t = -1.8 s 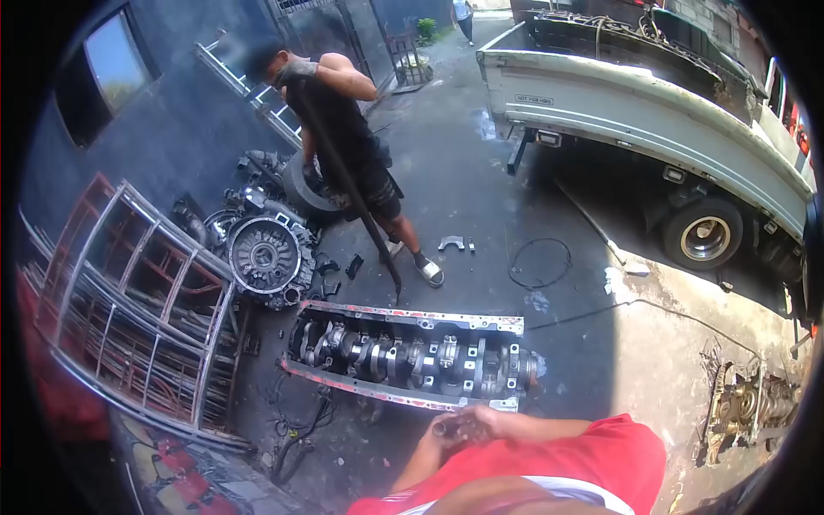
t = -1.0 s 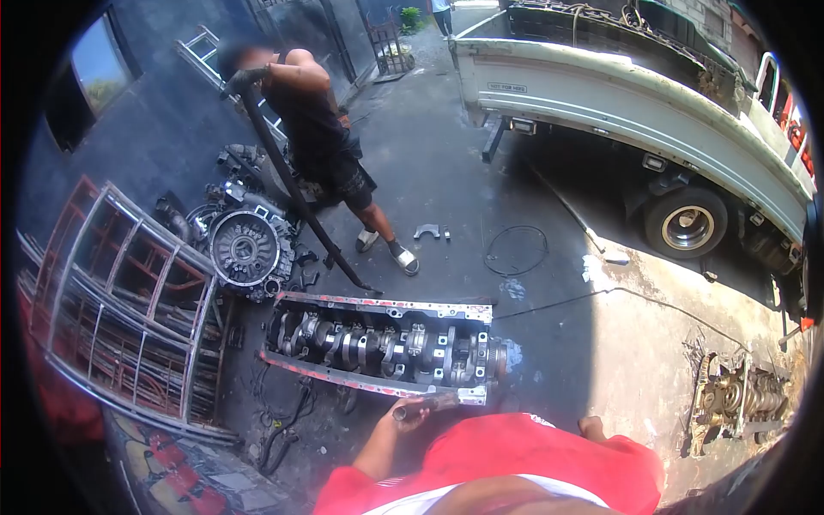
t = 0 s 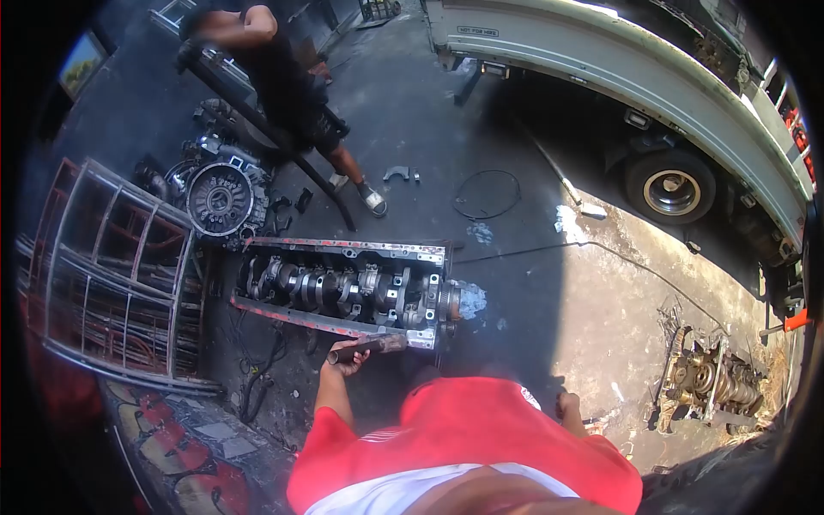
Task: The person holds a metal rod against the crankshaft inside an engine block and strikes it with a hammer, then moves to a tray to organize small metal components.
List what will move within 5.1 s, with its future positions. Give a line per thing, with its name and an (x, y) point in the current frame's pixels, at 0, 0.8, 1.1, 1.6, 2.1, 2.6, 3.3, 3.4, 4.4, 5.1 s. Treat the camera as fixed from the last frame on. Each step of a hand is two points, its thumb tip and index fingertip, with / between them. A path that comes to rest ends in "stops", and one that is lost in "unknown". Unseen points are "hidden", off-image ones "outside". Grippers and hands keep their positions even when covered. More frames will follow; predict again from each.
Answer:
right hand: (560, 394)/(559, 395) (572, 386)/(570, 388) (568, 384)/(567, 384) (540, 378)/(539, 380) (511, 384)/(513, 384) (500, 387)/(503, 387) (494, 392)/(497, 393) stops

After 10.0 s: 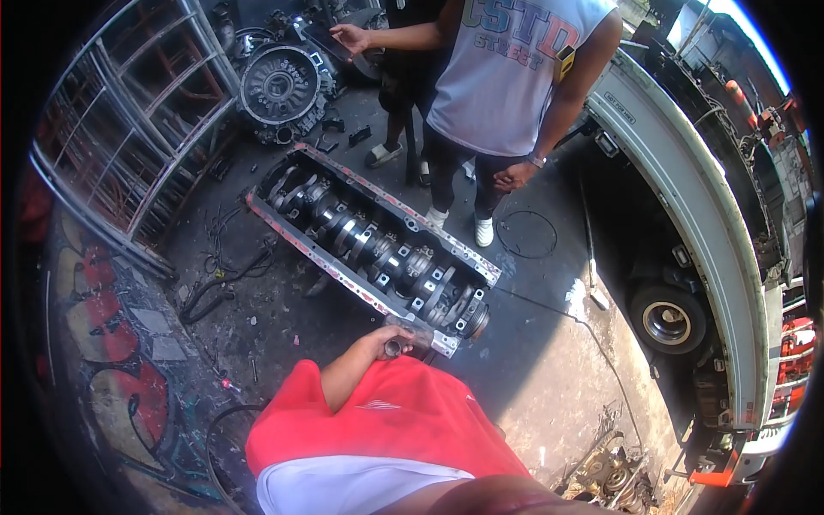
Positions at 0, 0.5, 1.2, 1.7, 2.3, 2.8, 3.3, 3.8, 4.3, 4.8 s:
right hand: (491, 422)/(488, 421) (490, 425)/(486, 425) (496, 419)/(492, 419) (528, 401)/(523, 400) (526, 396)/(523, 398) stops

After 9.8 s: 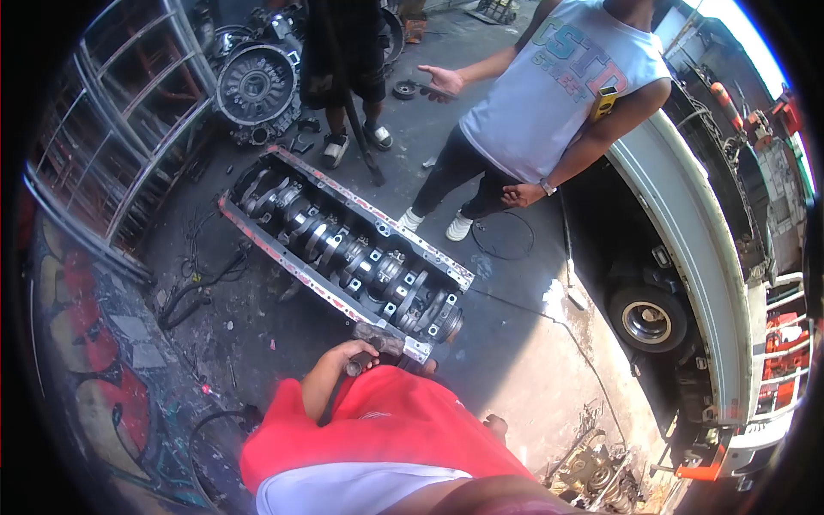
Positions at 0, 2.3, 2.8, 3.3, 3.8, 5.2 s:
short sledge hammer with metal pipe handle: (372, 348) (382, 364) (380, 364) (380, 361) (383, 355) (394, 334)
left hand: (376, 354)/(376, 356) (379, 355)/(379, 355) (376, 357)/(376, 356) (376, 355)/(375, 355) (378, 347)/(380, 352) (401, 325)/(396, 337)

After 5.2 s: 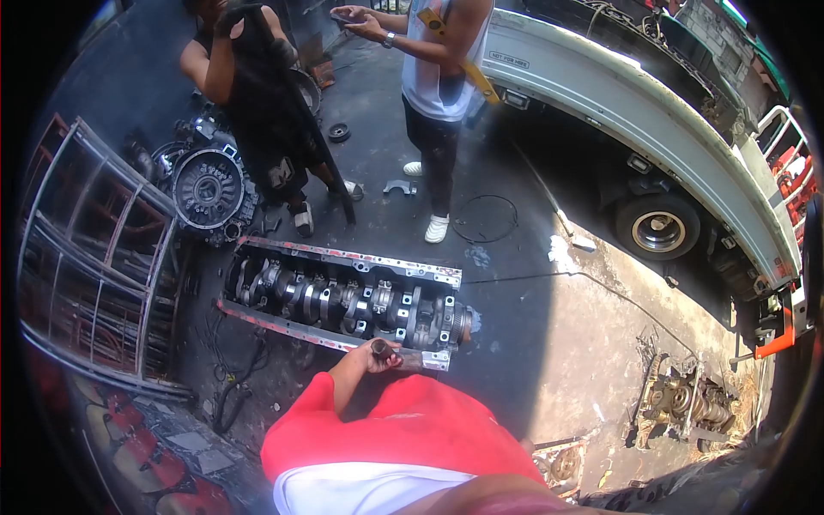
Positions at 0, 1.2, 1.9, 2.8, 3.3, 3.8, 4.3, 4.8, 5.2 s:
right hand: (520, 438)/(517, 436) (531, 423)/(527, 423) (531, 426)/(527, 428) (526, 432)/(521, 431) (529, 437)/(530, 440) (533, 435)/(533, 438) (531, 427)/(526, 433) (527, 430)/(524, 430) (527, 433)/(524, 432)

